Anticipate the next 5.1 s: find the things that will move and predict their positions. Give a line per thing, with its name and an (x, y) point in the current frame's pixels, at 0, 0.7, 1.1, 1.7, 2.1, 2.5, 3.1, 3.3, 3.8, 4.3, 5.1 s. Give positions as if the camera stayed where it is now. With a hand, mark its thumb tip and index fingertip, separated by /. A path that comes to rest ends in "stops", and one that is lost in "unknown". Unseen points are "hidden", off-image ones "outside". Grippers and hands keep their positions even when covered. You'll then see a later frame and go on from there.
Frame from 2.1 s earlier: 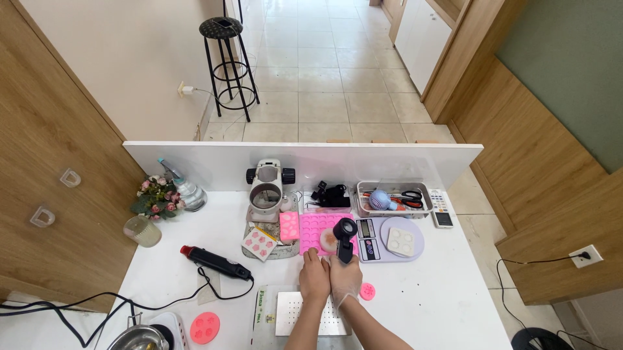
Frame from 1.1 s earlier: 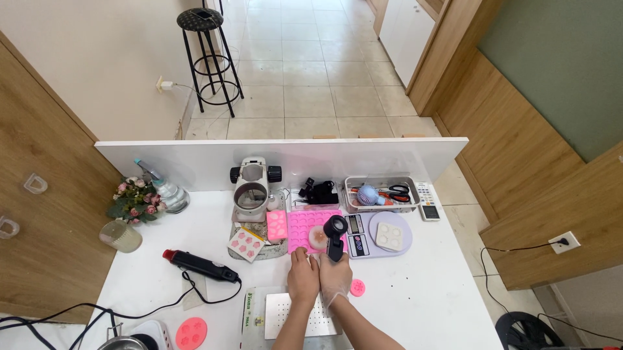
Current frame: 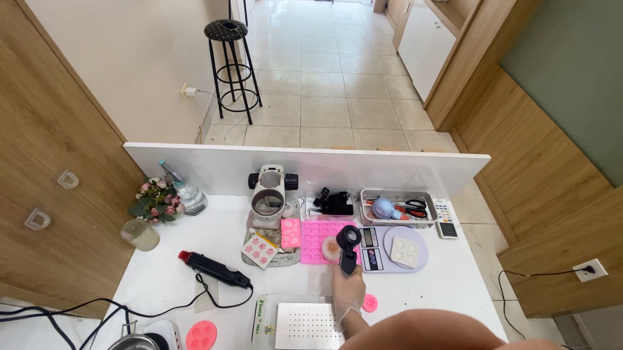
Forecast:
left hand: (565, 241)/(590, 203) (337, 238)/(330, 224) (330, 279)/(326, 279) (330, 278)/(327, 279) (329, 279)/(327, 279) (331, 278)/(329, 278) (329, 281)/(326, 279) (328, 280)/(325, 281) (327, 278)/(323, 281) (328, 279)/(323, 279) (334, 283)/(328, 276)

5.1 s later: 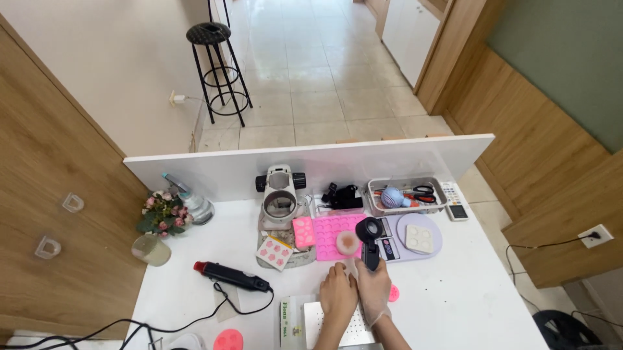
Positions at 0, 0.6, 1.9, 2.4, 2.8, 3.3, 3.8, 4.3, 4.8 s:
black handheld mini fan: (370, 242) (382, 241) (377, 236) (376, 238) (377, 242) stops

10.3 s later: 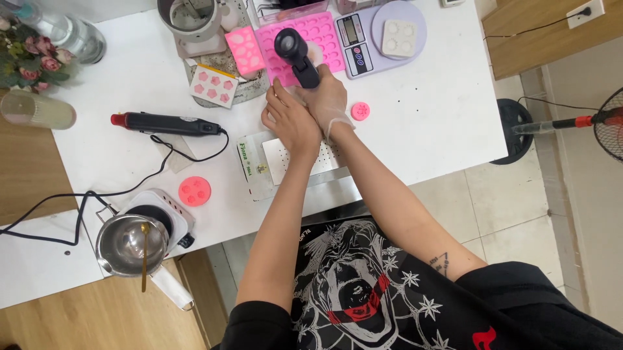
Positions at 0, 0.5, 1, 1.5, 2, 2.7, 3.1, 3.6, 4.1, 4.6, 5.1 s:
black handheld mini fan: (297, 57) (298, 64) (301, 66) (305, 66) (302, 69) (299, 65) (303, 68) (295, 70) (320, 50) (324, 62) (330, 65)
left hand: (300, 101)/(274, 79) (308, 104)/(282, 76) (305, 106)/(286, 76) (305, 107)/(286, 83) (305, 108)/(287, 84) (306, 109)/(287, 82) (307, 109)/(286, 84) (307, 110)/(286, 83) (307, 105)/(288, 85) (311, 108)/(291, 87) (313, 108)/(293, 88)
right hand: (296, 89)/(315, 76) (294, 98)/(311, 78) (297, 91)/(312, 79) (305, 88)/(316, 79) (302, 92)/(314, 79) (301, 91)/(314, 75) (300, 91)/(315, 81) (295, 92)/(312, 81) (313, 66)/(315, 76) (328, 59)/(326, 71) (329, 59)/(328, 74)

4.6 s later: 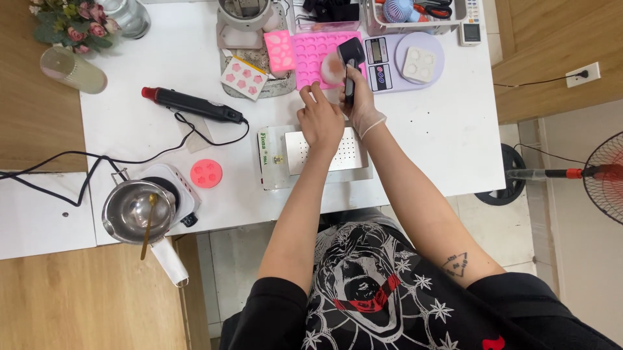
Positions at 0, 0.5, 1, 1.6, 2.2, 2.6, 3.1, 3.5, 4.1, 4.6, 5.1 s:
black handheld mini fan: (350, 66) (352, 71) (355, 66) (359, 55) (360, 53) (364, 54) (374, 52) (369, 60) stops
white silicone mold with four flower cavities: (420, 64) (420, 64) (420, 64) (420, 64) (420, 64) (420, 64) (420, 64) (418, 56) (428, 94) (420, 71) (427, 125)
left hand: (331, 106)/(316, 84) (333, 106)/(318, 86) (330, 105)/(316, 86) (331, 102)/(320, 84) (333, 100)/(322, 82) (333, 100)/(323, 84) (333, 99)/(323, 84) (332, 99)/(321, 85) (345, 97)/(331, 85) (380, 87)/(386, 94) (367, 101)/(381, 115)
right hand: (351, 66)/(347, 77) (353, 65)/(349, 80) (354, 67)/(352, 79) (358, 100)/(363, 86) (351, 99)/(361, 79) (348, 98)/(361, 82) (355, 95)/(372, 80) (399, 65)/(437, 52) (421, 98)/(436, 96) (392, 104)/(471, 19) (446, 188)/(548, 21)

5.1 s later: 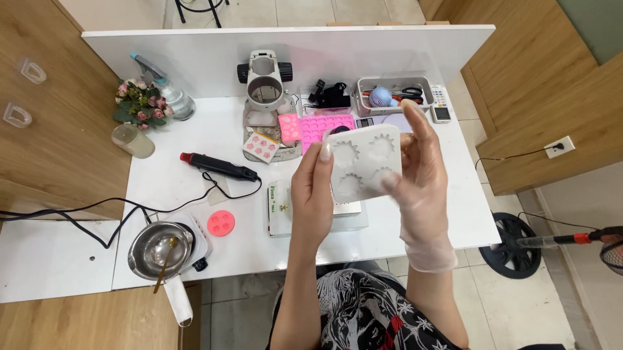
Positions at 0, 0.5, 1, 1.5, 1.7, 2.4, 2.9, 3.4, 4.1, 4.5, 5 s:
black handheld mini fan: (341, 131) (341, 131) (341, 131) (341, 131) (341, 131) (341, 131) (341, 131) (341, 131) (347, 142) stops
white silicone mold with four flower cavities: (363, 162) (378, 188) (377, 190) (379, 188) (379, 196) (376, 196) (357, 176) (351, 178) (327, 196) stops
left hand: (327, 151)/(339, 161) (356, 162)/(359, 170) (353, 163)/(354, 177) (357, 161)/(358, 174) (363, 164)/(355, 177) (375, 181)/(361, 183) (344, 154)/(341, 169) (331, 159)/(329, 172) (316, 211)/(287, 186) (336, 218)/(308, 172) (336, 211)/(309, 172)
right hand: (364, 187)/(409, 103) (385, 158)/(383, 161) (399, 157)/(387, 161) (399, 155)/(393, 162) (387, 164)/(386, 170) (385, 158)/(376, 166) (362, 169)/(358, 150) (359, 164)/(355, 156) (345, 173)/(354, 166) (348, 164)/(365, 147) (345, 158)/(352, 150)

